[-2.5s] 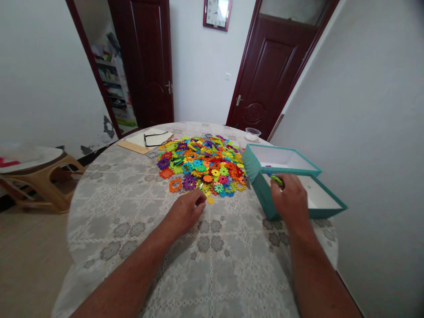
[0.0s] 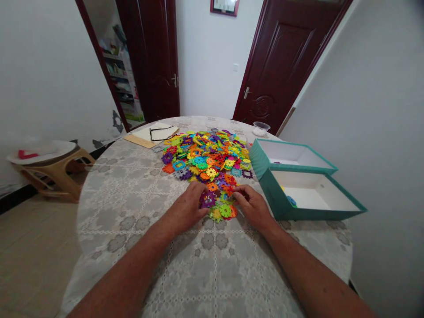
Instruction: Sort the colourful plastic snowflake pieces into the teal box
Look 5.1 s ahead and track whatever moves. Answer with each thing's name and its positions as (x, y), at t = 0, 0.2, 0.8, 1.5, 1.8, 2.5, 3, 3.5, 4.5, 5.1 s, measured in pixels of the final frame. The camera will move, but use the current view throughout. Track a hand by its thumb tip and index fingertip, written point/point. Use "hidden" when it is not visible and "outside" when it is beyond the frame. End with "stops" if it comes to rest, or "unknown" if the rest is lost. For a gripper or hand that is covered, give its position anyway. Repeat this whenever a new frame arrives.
left hand: (205, 209)/(209, 194) (203, 209)/(212, 186) (204, 211)/(212, 183) (202, 201)/(203, 184) (200, 201)/(205, 187) (197, 195)/(201, 186) (197, 195)/(201, 187) (198, 194)/(200, 185) (211, 212)/(216, 202) (212, 219)/(220, 200)
right hand: (235, 194)/(232, 193) (236, 192)/(233, 191) (238, 188)/(236, 182) (241, 190)/(241, 187) (235, 196)/(232, 193) (237, 196)/(235, 194) (249, 151)/(254, 148) (260, 126)/(261, 127) (241, 188)/(242, 192) (236, 196)/(237, 199)

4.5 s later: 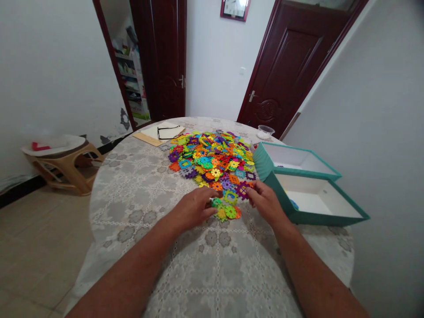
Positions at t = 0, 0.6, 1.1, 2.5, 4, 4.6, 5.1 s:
stack of purple, yellow and orange square pieces: hidden hidden hidden (204, 198) (218, 206) (219, 204) (223, 197)
left hand: (215, 210)/(220, 200) (216, 217)/(224, 199) (224, 204)/(217, 199) (204, 200)/(208, 199) (218, 211)/(224, 199) (214, 210)/(218, 189) (216, 204)/(220, 185)
right hand: (245, 189)/(246, 193) (240, 196)/(240, 199) (234, 200)/(239, 202) (235, 201)/(233, 197) (248, 197)/(246, 197) (228, 202)/(223, 204) (229, 204)/(224, 189)

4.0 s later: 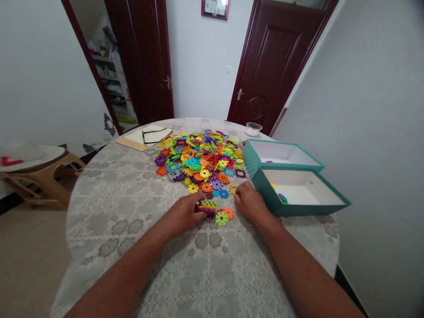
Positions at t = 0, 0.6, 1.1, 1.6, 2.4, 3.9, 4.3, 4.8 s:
stack of purple, yellow and orange square pieces: (207, 208) (208, 206) (211, 198) (267, 151) hidden hidden hidden hidden
left hand: (207, 213)/(213, 200) (204, 213)/(207, 190) (205, 207)/(208, 187) (191, 197)/(195, 187) (191, 201)/(196, 193) (206, 207)/(211, 196) (204, 203)/(206, 204) (203, 206)/(202, 207)
right hand: (238, 195)/(236, 196) (217, 203)/(212, 206) (218, 205)/(212, 190) (268, 154)/(269, 145) (220, 182)/(219, 174) (223, 205)/(213, 202) (225, 206)/(211, 199) (235, 195)/(230, 189)

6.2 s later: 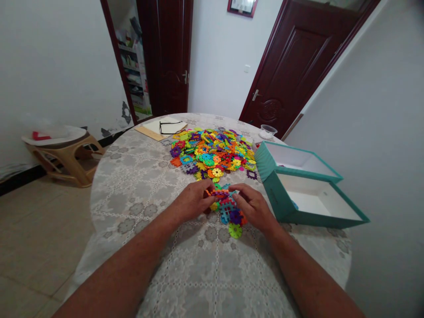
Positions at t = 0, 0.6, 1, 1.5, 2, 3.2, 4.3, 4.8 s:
stack of purple, orange and blue square pieces: (218, 194) (217, 199) (219, 202) (220, 205) (219, 206) (222, 206) stops
left hand: (217, 198)/(215, 196) (216, 201)/(213, 200) (219, 206)/(216, 205) (216, 207)/(222, 202) (216, 208)/(218, 205) (217, 209)/(218, 204) (218, 206)/(221, 202) (218, 203)/(219, 199)
right hand: (233, 198)/(228, 192) (238, 211)/(236, 204) (239, 198)/(239, 197) (232, 204)/(222, 203) (234, 204)/(231, 199) (242, 187)/(237, 180) (231, 195)/(231, 202) (224, 212)/(222, 195)

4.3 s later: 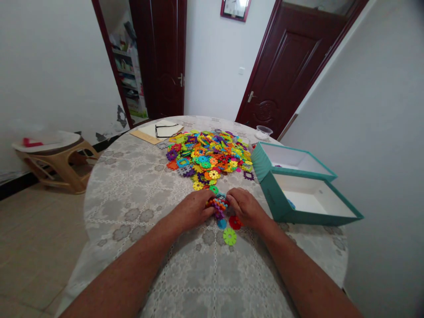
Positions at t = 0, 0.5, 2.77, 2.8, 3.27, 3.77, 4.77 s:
stack of purple, orange and blue square pieces: (219, 206) (221, 206) (273, 158) (273, 158) (276, 163) (276, 163) hidden
bunch of purple, orange and red round pieces: (239, 214) (239, 214) (239, 214) (239, 214) (239, 214) (239, 214) (242, 206)
left hand: (215, 209)/(218, 205) (215, 206)/(217, 202) (202, 188)/(204, 177) (202, 188)/(203, 177) (202, 189)/(204, 178) (204, 194)/(207, 186) unknown
right hand: (228, 197)/(228, 204) (221, 214)/(219, 197) unknown

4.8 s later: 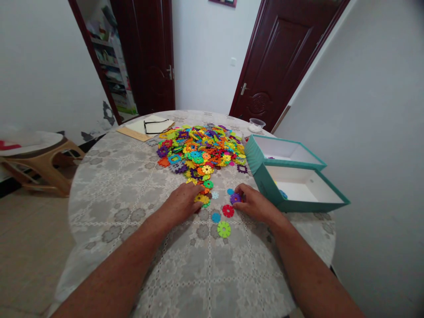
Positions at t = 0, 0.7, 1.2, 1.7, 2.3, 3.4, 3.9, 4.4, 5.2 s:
bunch of purple, orange and red round pieces: (235, 200) (233, 210) (231, 209) (233, 213) (228, 223) hidden hidden hidden hidden
blue round snowflake piece: hidden hidden hidden hidden (235, 200) (235, 200) (235, 200) (231, 193) (231, 193)
right hand: (235, 204)/(235, 196) (234, 212)/(225, 204) (232, 216)/(227, 209) (233, 220)/(230, 213) (231, 231)/(225, 226) (277, 177)/(273, 170) (234, 202)/(238, 200) (230, 195)/(233, 193) (230, 197)/(231, 196)

